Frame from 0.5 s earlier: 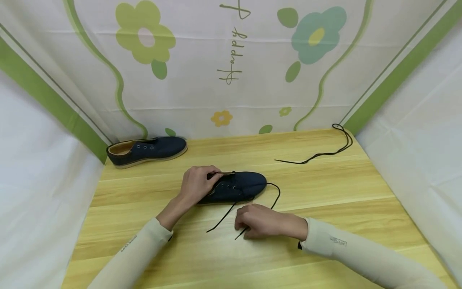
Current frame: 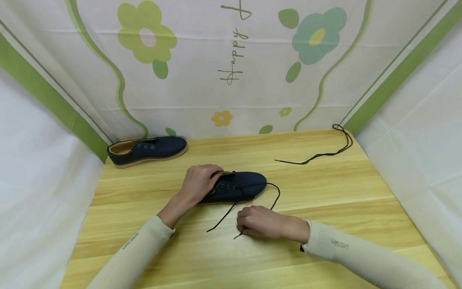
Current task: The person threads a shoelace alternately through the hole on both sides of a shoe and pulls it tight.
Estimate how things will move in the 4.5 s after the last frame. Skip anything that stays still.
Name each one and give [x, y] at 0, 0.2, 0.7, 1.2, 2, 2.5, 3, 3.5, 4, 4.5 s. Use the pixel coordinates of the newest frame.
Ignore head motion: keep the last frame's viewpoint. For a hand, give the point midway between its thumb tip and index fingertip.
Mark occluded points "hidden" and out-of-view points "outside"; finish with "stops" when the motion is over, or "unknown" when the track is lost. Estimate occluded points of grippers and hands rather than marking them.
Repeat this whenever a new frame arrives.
black shoelace: [270, 184] [269, 183] [248, 186] [248, 185] [247, 188] [247, 187] [246, 188] stops
right hand: [242, 235] [243, 229] [257, 185] [242, 169] [231, 172] [228, 173] [228, 171] [226, 170] stops

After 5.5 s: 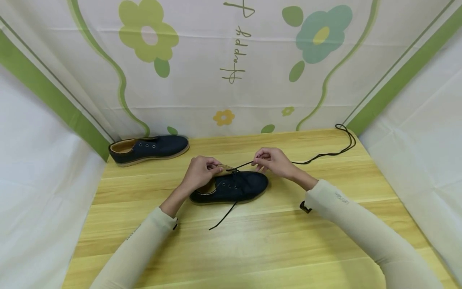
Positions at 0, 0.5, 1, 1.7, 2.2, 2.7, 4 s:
left hand: [222, 169] [223, 169] [223, 170] [224, 172] [224, 172] [224, 174] [220, 194]
right hand: [255, 161] [278, 149] [301, 135] [323, 126] [322, 122] [304, 123] [249, 162]

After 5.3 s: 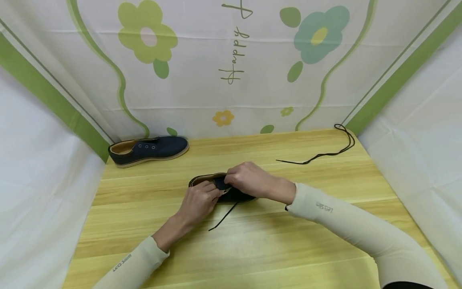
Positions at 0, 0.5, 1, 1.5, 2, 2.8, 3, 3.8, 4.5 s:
black shoelace: [233, 207] [233, 207] [233, 207] [233, 207] [233, 207] [233, 207] [233, 207] [231, 186] [235, 181]
right hand: [229, 184] [228, 185] [227, 187] [227, 187] [226, 189] [224, 188] [223, 190] [231, 185] [267, 169]

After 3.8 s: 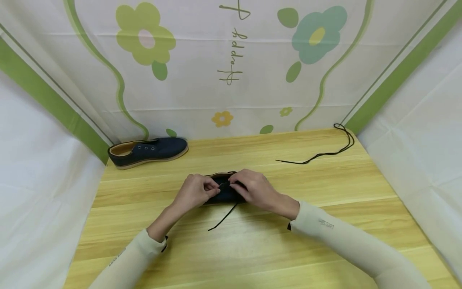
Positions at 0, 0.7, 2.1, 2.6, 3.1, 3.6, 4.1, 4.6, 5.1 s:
navy blue shoe: [227, 190] [232, 188] [232, 189] [232, 189] [232, 190] [231, 189] [228, 191] [218, 195] [231, 185]
black shoelace: [230, 186] [235, 182] [242, 182] [241, 182] [242, 185] [239, 187] [233, 205] [228, 209] [223, 227]
left hand: [219, 193] [220, 193] [220, 193] [219, 193] [220, 192] [215, 178] [219, 178] stops
right hand: [230, 186] [266, 169] [315, 152] [318, 148] [301, 144] [262, 158] [223, 179] [215, 190] [210, 210]

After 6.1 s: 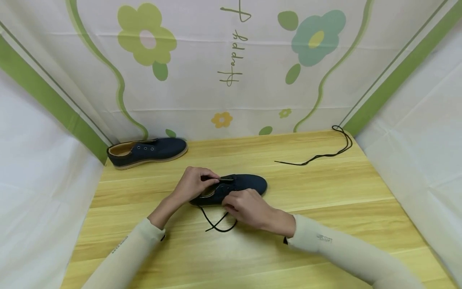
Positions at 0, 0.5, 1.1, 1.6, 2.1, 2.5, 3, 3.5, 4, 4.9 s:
black shoelace: [235, 222] [234, 208] stops
right hand: [223, 209] [236, 205] [258, 204] [253, 210] [241, 217] [248, 215] [250, 207] [243, 196] [234, 186] [226, 181]

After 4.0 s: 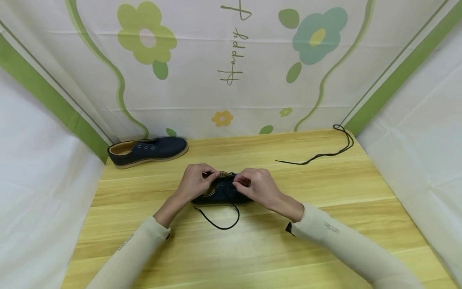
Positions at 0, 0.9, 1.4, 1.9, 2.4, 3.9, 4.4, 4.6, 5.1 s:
black shoelace: [235, 207] [235, 207] [235, 207] [235, 207] [234, 206] [226, 186] [225, 183] stops
right hand: [234, 185] [227, 180] [226, 177] [221, 176] [217, 175] [283, 141] [304, 137] [310, 135] [324, 130]

